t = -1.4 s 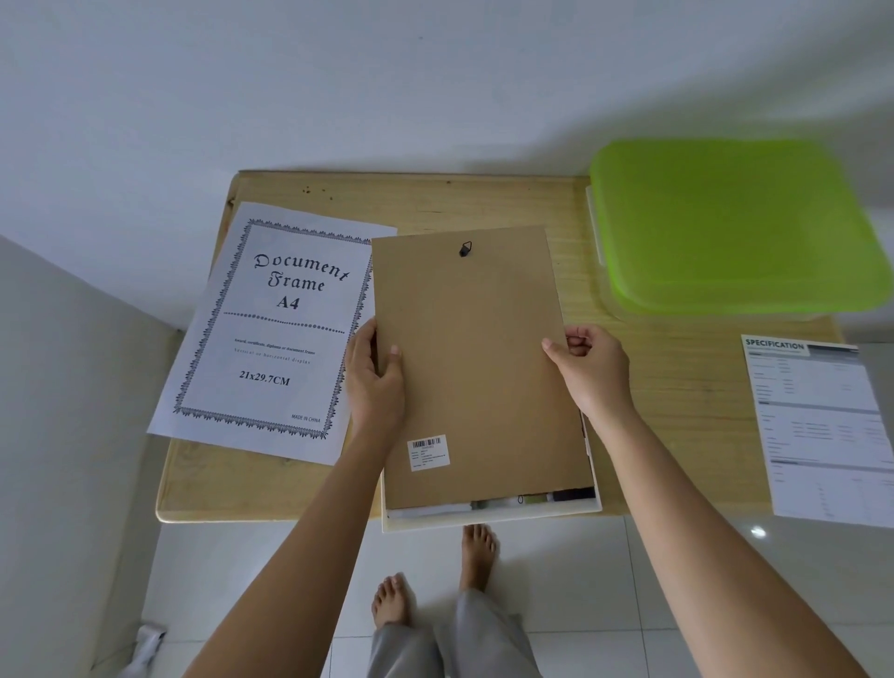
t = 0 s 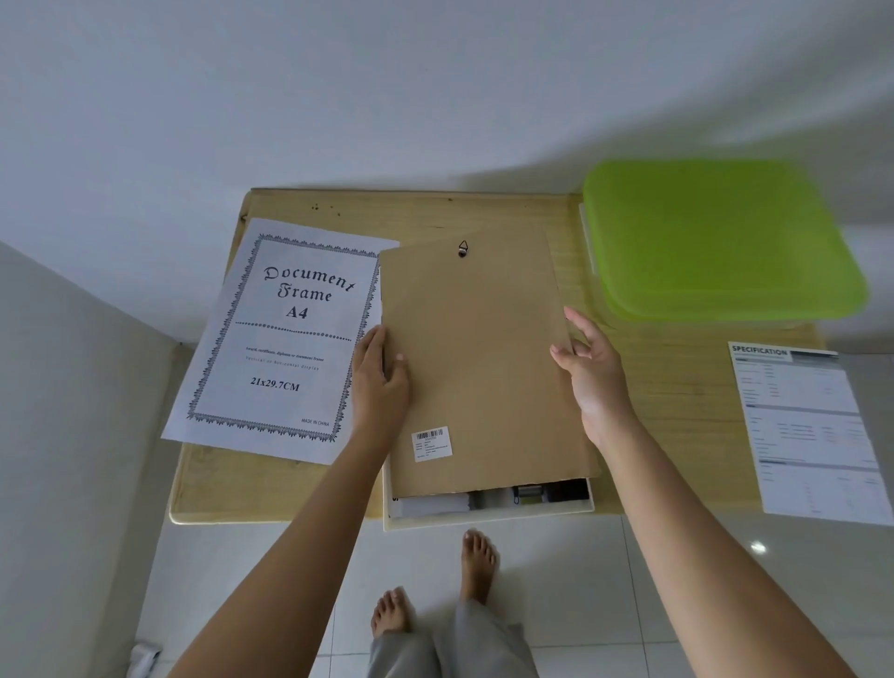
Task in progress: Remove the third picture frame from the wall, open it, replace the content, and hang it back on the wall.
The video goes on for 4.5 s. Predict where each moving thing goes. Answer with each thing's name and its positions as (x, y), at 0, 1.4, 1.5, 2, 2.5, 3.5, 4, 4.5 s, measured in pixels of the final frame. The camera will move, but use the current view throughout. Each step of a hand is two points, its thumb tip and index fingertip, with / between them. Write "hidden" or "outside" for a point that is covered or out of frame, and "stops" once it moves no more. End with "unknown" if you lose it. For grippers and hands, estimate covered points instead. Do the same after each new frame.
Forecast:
brown backing board: (483, 358) (738, 545) (732, 530) (688, 492) (672, 465) stops
left hand: (397, 353)/(380, 322) (683, 544)/(637, 476) (682, 533)/(635, 469) (643, 507)/(601, 462) (624, 488)/(585, 444) (645, 480)/(619, 439) (489, 461)/(462, 421) (385, 484)/(364, 438)
right hand: (554, 350)/(563, 307) (838, 559)/(855, 518) (825, 539)/(837, 496) (768, 490)/(784, 451) (747, 472)/(764, 435) (696, 473)/(702, 434) (609, 455)/(609, 419) (498, 470)/(547, 430)

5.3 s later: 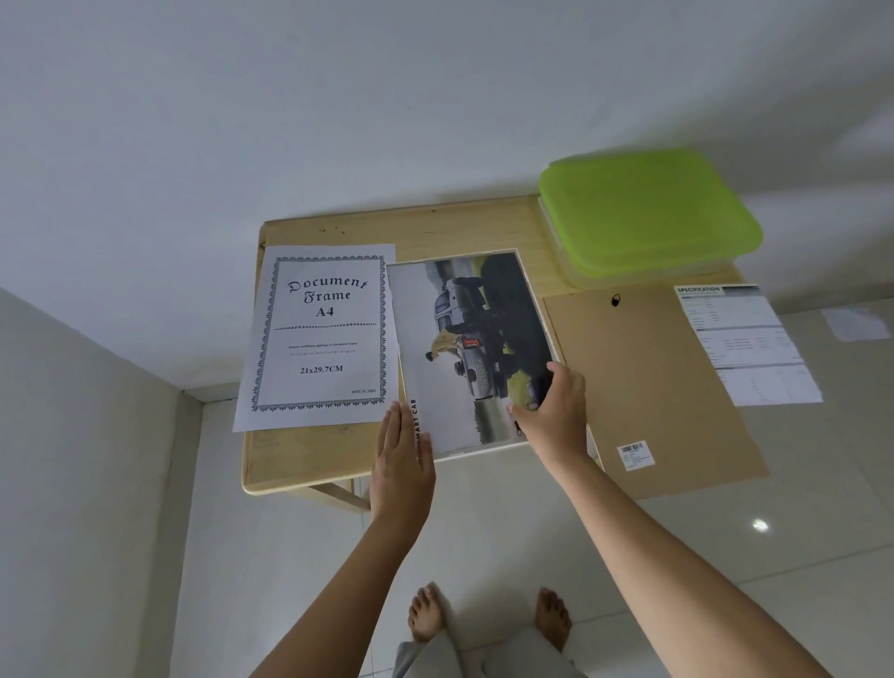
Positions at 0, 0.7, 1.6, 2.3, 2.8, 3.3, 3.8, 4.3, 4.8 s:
car picture sheet: (472, 350) (470, 354) (479, 352) (622, 306) (811, 377) (818, 363) (834, 355) (833, 356) (840, 356)
left hand: (423, 431)/(399, 398) (422, 431)/(399, 398) (423, 430)/(401, 399) (539, 329)/(509, 294) (739, 398)/(701, 353) (757, 405)/(706, 367) (713, 387)/(668, 355) (689, 394)/(655, 358) (689, 393)/(654, 357)
right hand: (511, 404)/(545, 367) (522, 405)/(537, 375) (547, 370)/(556, 342) (704, 332)/(722, 284) (851, 404)/(849, 390) (858, 395)/(849, 379) (753, 380)/(740, 354) (744, 389)/(730, 361) (743, 388)/(732, 365)

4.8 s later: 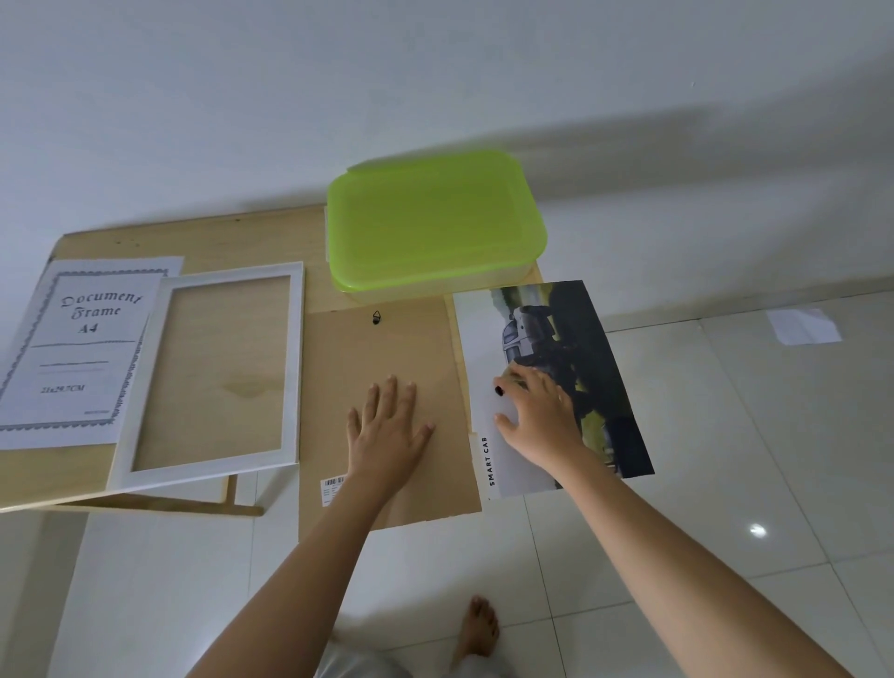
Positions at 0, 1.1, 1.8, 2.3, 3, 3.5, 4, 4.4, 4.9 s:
Document Frame A4 sheet: (77, 350) (77, 350) (90, 353) (39, 354) outside (23, 270) (215, 383) (226, 393) (220, 378)
left hand: (429, 418)/(407, 378) (47, 364)/(43, 347) outside outside outside outside (134, 398)/(122, 363) (141, 416)/(122, 391) (116, 403)/(126, 390)
right hand: (499, 412)/(496, 386) (139, 363)/(151, 330) (47, 424)/(61, 389) outside outside outside (240, 367)/(254, 349) (257, 380)/(276, 351) (192, 406)/(213, 364)

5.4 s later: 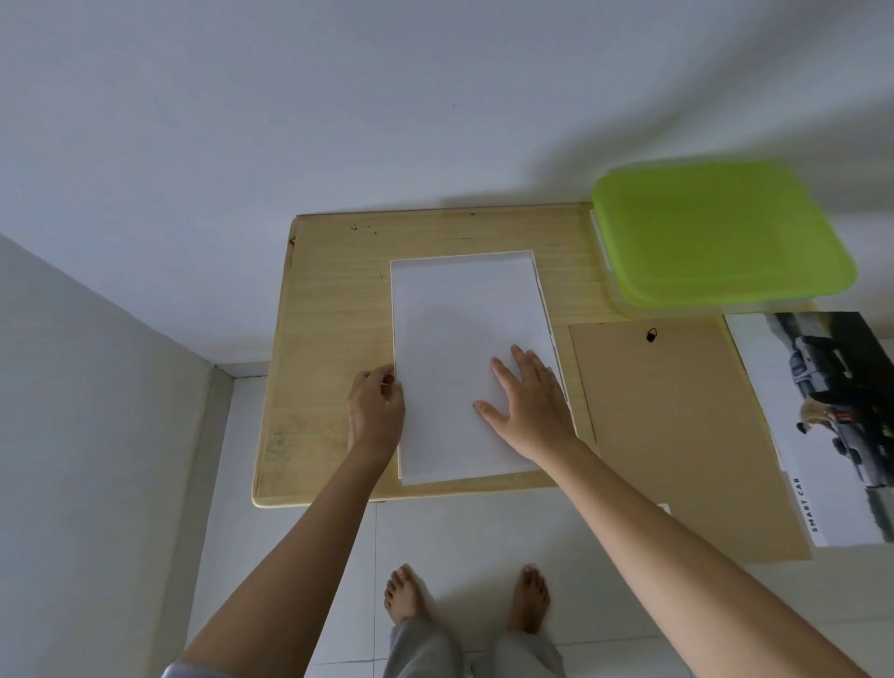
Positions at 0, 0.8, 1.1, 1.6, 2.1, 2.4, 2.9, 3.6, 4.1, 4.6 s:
brown backing board: (680, 431) (680, 431) (680, 431) (668, 435) (660, 434) (658, 437) (688, 455) (488, 416) (478, 386) (491, 368)
left hand: (393, 380)/(388, 364) (455, 406)/(440, 364) (539, 387)/(517, 351) (652, 452)/(617, 408) (649, 448)/(614, 411) (646, 456)/(618, 421) (669, 468)/(631, 401) (444, 420)/(404, 354) (441, 388)/(394, 348) (454, 369)/(419, 340)
right hand: (479, 397)/(496, 353) (481, 393)/(496, 353) (582, 378)/(594, 341) (716, 429)/(742, 396) (710, 434)/(750, 406) (706, 438)/(751, 412) (749, 456)/(807, 432) (551, 419)/(586, 385) (539, 361)/(542, 338) (548, 336)/(560, 313)

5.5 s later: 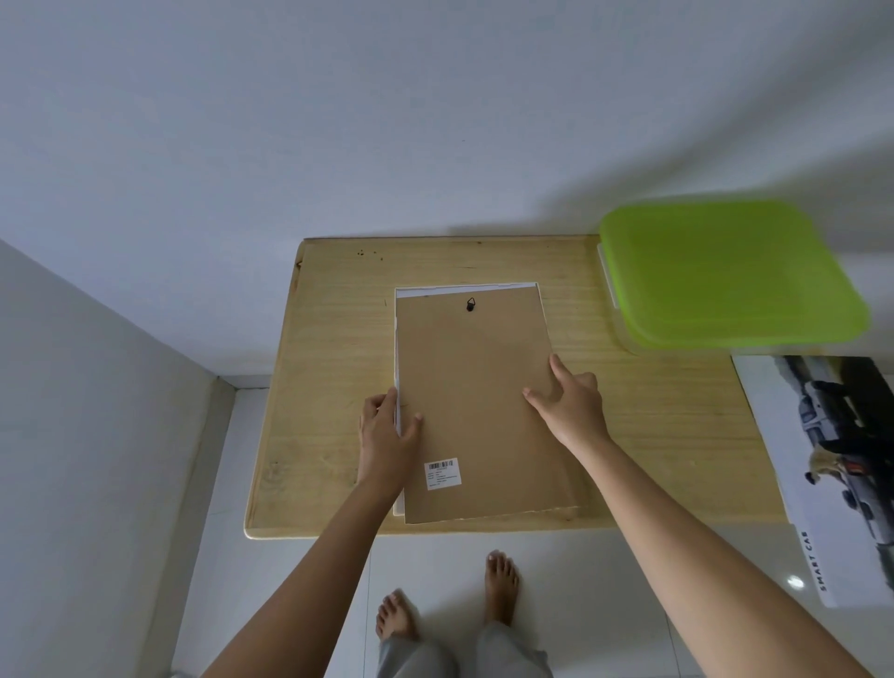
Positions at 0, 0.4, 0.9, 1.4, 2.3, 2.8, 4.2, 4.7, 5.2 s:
left hand: (416, 410)/(391, 384) (414, 409)/(393, 385) (414, 409)/(393, 385) (428, 454)/(402, 397) (458, 464)/(396, 394) (459, 463)/(399, 398) (453, 336)/(434, 320) (439, 360)/(409, 325) (429, 399)/(399, 366)
right hand: (527, 384)/(555, 352) (529, 393)/(558, 358) (521, 400)/(554, 364) (522, 454)/(561, 394) (519, 466)/(559, 400) (527, 465)/(563, 409) (482, 336)/(489, 310) (516, 345)/(532, 311) (528, 393)/(554, 360)

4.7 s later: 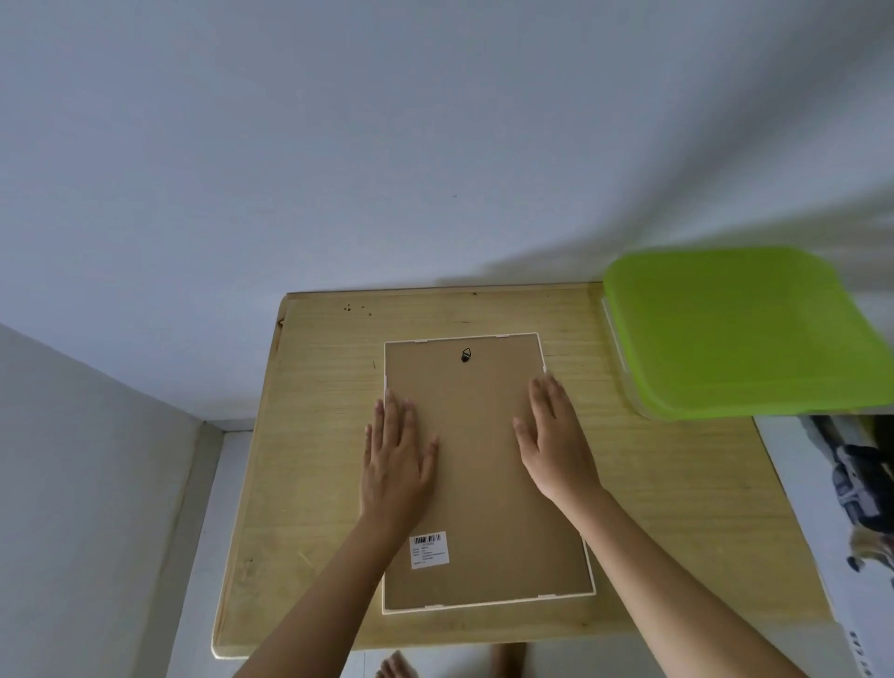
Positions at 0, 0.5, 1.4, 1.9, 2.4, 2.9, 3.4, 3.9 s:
brown backing board: (476, 464) (474, 464) (499, 340) hidden hidden hidden hidden hidden
Document Frame A4 sheet: hidden hidden hidden (386, 286) outside hidden hidden hidden
white picture frame: (476, 464) (474, 464) (510, 239) (381, 284) outside hidden hidden hidden
left hand: (432, 439)/(400, 393) (423, 480)/(389, 440) (558, 76)/outside (198, 21)/outside outside unknown
right hand: (518, 413)/(534, 374) (533, 470)/(561, 429) (557, 360)/(561, 236) (396, 338)/(404, 252) outside unknown

